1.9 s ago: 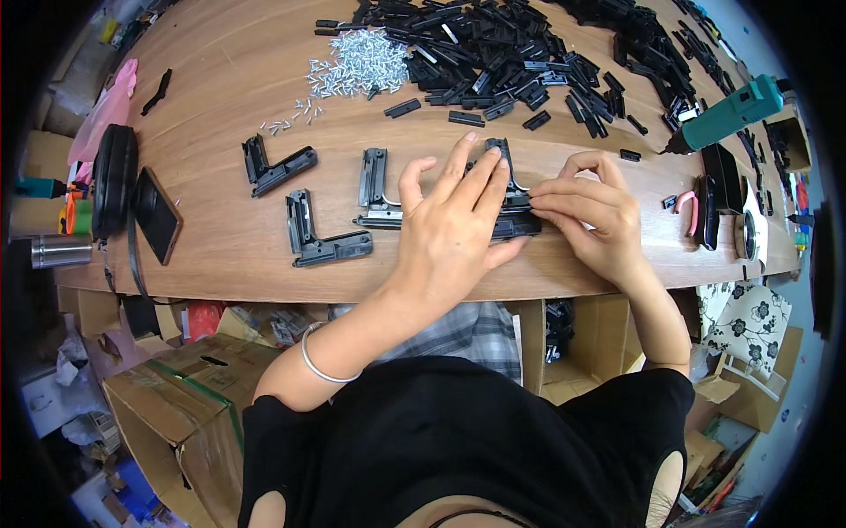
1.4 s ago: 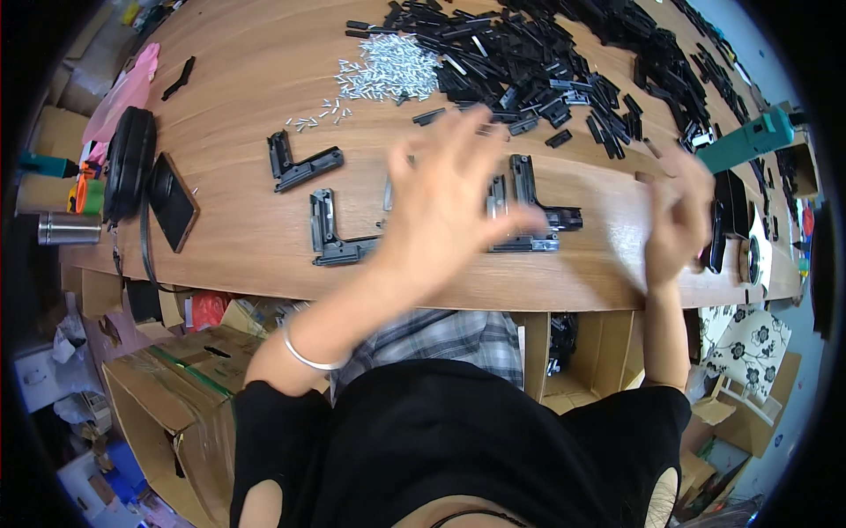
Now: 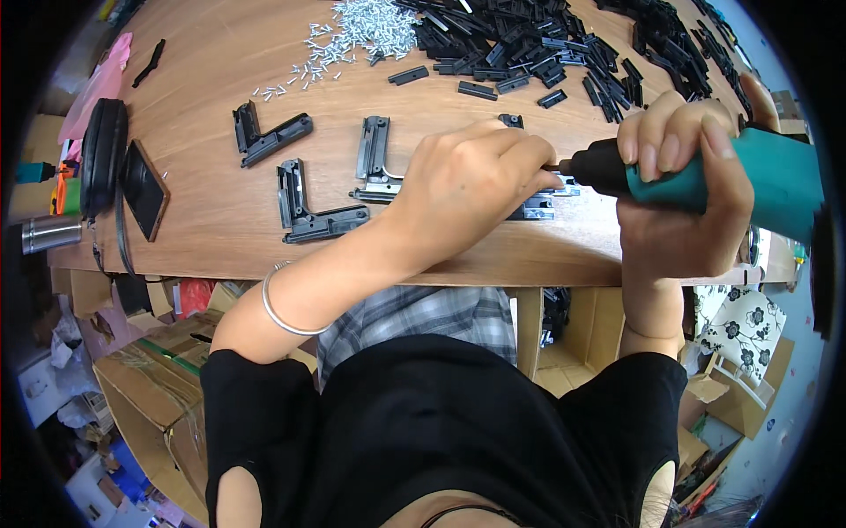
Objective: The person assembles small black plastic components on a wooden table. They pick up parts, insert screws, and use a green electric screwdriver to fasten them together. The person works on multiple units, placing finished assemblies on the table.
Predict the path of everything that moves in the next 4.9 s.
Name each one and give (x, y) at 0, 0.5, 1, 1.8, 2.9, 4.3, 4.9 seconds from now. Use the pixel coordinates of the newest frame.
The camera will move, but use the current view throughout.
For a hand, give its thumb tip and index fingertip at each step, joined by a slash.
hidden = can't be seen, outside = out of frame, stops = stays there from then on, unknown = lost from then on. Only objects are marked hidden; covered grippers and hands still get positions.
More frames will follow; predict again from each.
green electric screwdriver: (707, 172) (694, 178) (679, 156) (703, 152) (661, 228) (592, 174) (695, 161)
black L-shaped plastic assembly: (531, 210) (531, 210) (531, 210) (531, 210) (531, 210) (504, 201) (502, 192)
black L-shaped plastic assembly: (539, 182) (536, 183) (527, 174) (521, 163) stops
left hand: (551, 185)/(537, 160) (545, 222)/(548, 161) (547, 224)/(543, 166) (364, 42)/(351, 39) (506, 221)/(500, 194) (508, 221)/(485, 140) (379, 75)/(338, 37)
right hand: (714, 144)/(688, 90) (636, 151)/(650, 105) (628, 141)/(638, 62) (698, 114)/(710, 54) (667, 202)/(685, 106) (576, 158)/(562, 73) (683, 122)/(662, 108)

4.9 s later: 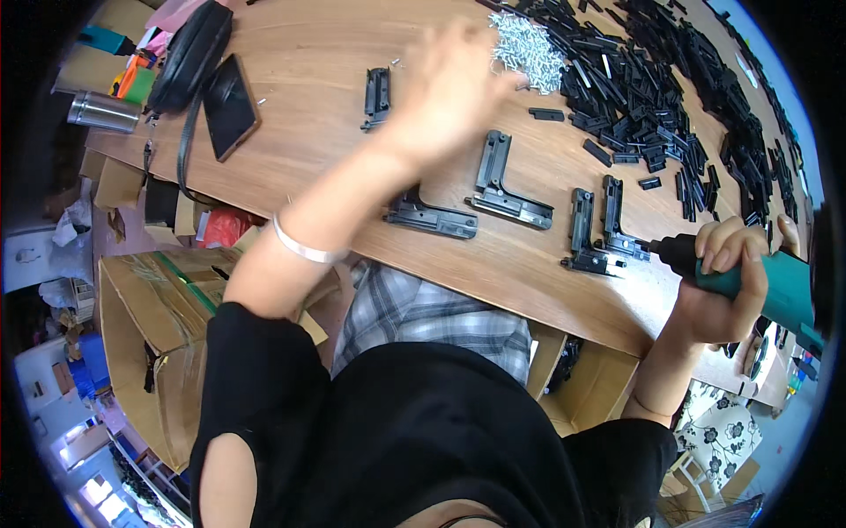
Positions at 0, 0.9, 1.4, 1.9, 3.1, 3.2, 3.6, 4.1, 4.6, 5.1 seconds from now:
green electric screwdriver: (744, 275) (701, 185) (655, 195) (631, 189) (693, 156) (699, 161) (666, 131) (553, 162) (549, 167) (637, 130)
black L-shaped plastic assembly: (430, 215) (430, 215) (430, 215) (430, 215) (430, 215) (430, 215) (430, 215) (430, 215) (464, 209) (461, 206)
black L-shaped plastic assembly: (502, 194) (502, 194) (502, 194) (522, 205) (507, 197) stops
left hand: (512, 100)/(486, 49) (524, 199)/(517, 176) (509, 205)/(506, 186) (507, 219)/(510, 162) (450, 81)/(433, 68) (450, 73)/(437, 65) (464, 134)/(469, 122) (449, 201)/(437, 185) (457, 232)/(449, 170) (473, 239)/(469, 184)
right hand: (745, 242)/(734, 227) (683, 133)/(700, 57) (640, 154)/(661, 73) (603, 143)/(611, 70) (687, 115)/(704, 49) (684, 107)/(705, 47) (641, 77)/(647, 0) (517, 105)/(528, 1) (466, 142)/(493, 79) (540, 145)/(543, 147)

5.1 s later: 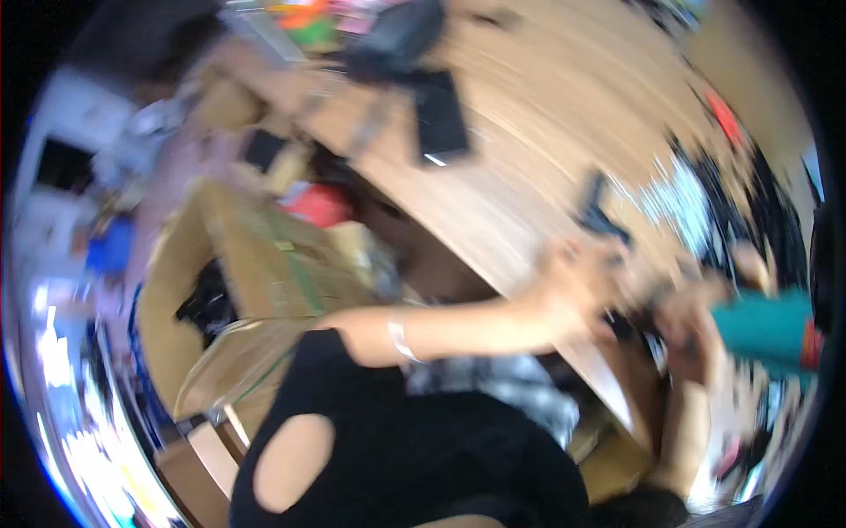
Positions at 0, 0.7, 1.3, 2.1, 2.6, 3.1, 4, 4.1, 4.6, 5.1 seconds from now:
green electric screwdriver: (747, 325) (798, 320) (793, 345) (730, 189) (735, 187) (734, 186) (703, 175) (678, 176) (804, 367) (782, 428)
black L-shaped plastic assembly: (598, 211) (598, 211) (598, 211) (606, 213) (605, 218) (607, 222) (608, 221) (606, 220) (621, 219) (637, 302)
left hand: (601, 339)/(621, 297) (627, 168)/(626, 159) (648, 313)/(642, 295) (603, 244)/(614, 157) (605, 245)/(611, 171) (607, 247)/(613, 176) (604, 248)/(612, 190) (605, 245)/(612, 190) (615, 243)/(621, 199) (605, 347)/(643, 313)
right hand: (698, 309)/(693, 306) (762, 288)/(790, 266) (750, 312)/(779, 289) (673, 167)/(700, 154) (674, 163)/(697, 147) (673, 163)/(693, 145) (645, 166)/(645, 172) (641, 161)/(644, 164) (793, 333)/(803, 335) (652, 394)/(698, 367)

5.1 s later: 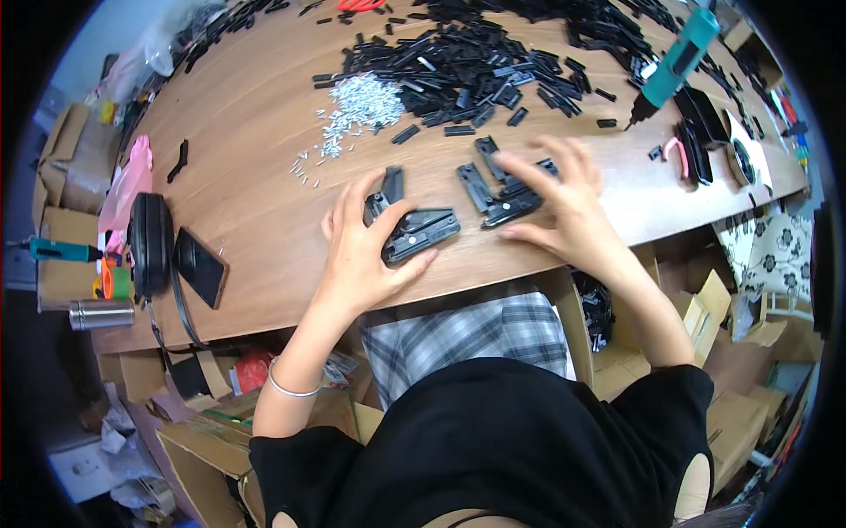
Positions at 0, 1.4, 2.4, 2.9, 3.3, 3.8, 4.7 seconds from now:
black L-shaped plastic frame: hidden hidden outside outside (426, 127) (435, 145) (437, 139)
left hand: (427, 259)/(414, 207) (721, 409)/(748, 363) (258, 228)/(225, 218) (331, 155)/(313, 125) (388, 100)/(410, 87) (428, 129)/(424, 112) (487, 154)/(447, 117)
right hand: (515, 230)/(507, 166) (608, 193)/(601, 175) outside outside (521, 72)/(515, 66) (613, 102)/(610, 86) (486, 127)/(482, 109)

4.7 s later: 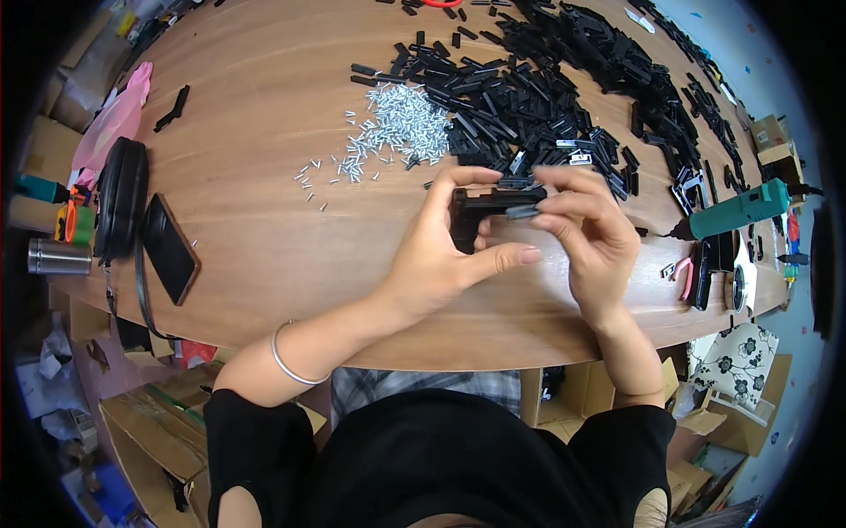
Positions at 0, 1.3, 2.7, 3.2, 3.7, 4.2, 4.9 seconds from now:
black L-shaped plastic frame: (478, 211) (481, 232) (434, 276) stops
black L-shaped plastic frame: hidden hidden (502, 245) (491, 235) (479, 213) (467, 230) (476, 236)
left hand: (532, 258)/(496, 185) (512, 242)/(494, 193) (505, 235)/(514, 222) (498, 221)/(505, 204) (516, 249)/(494, 194) (519, 267)/(483, 217) (521, 249)/(487, 207)
right hand: (537, 219)/(543, 200) (530, 248)/(531, 212) (643, 183)/(645, 162) (633, 161)/(635, 151) (537, 199)/(534, 179) (512, 240)/(512, 229) (514, 234)/(514, 215)

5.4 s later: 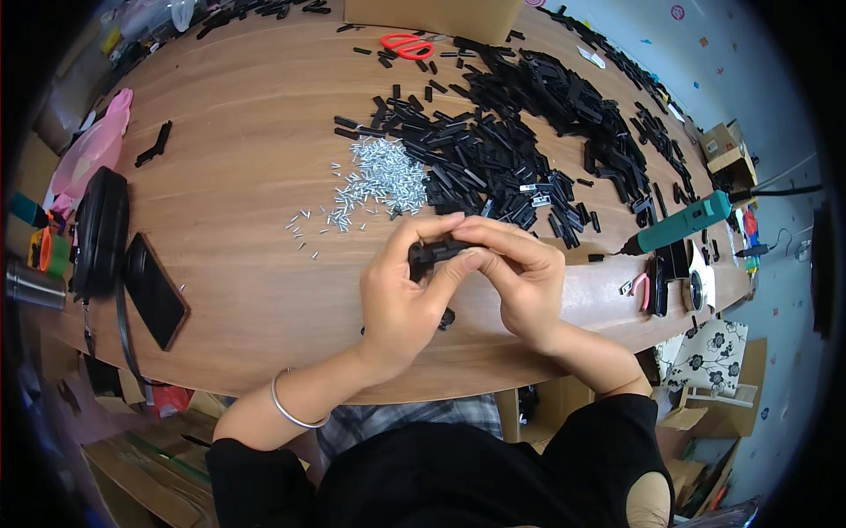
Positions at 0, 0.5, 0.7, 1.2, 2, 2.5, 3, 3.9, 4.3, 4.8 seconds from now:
black L-shaped plastic frame: (434, 255) (393, 207) (453, 237) (458, 272) stops
black L-shaped plastic frame: hidden hidden (504, 90) (492, 102) (409, 182) (437, 205) (453, 225) (464, 261) (458, 251) (443, 243)
left hand: (473, 255)/(455, 221) (422, 194)/(407, 178) (451, 229)/(441, 218) (450, 225)/(440, 167) (410, 177)/(426, 194) (454, 208)/(465, 210) (458, 230)/(464, 199) (469, 251)/(478, 237) (461, 241)/(468, 223) (497, 272)/(457, 214)
right hand: (470, 251)/(460, 231) (438, 187)/(421, 174) (504, 96)/(494, 78) (492, 95)/(485, 74) (431, 65)/(443, 62) (541, 114)/(541, 115) (543, 156)/(543, 153) (606, 187)/(599, 178) (570, 167)/(568, 157) (506, 228)/(506, 219)

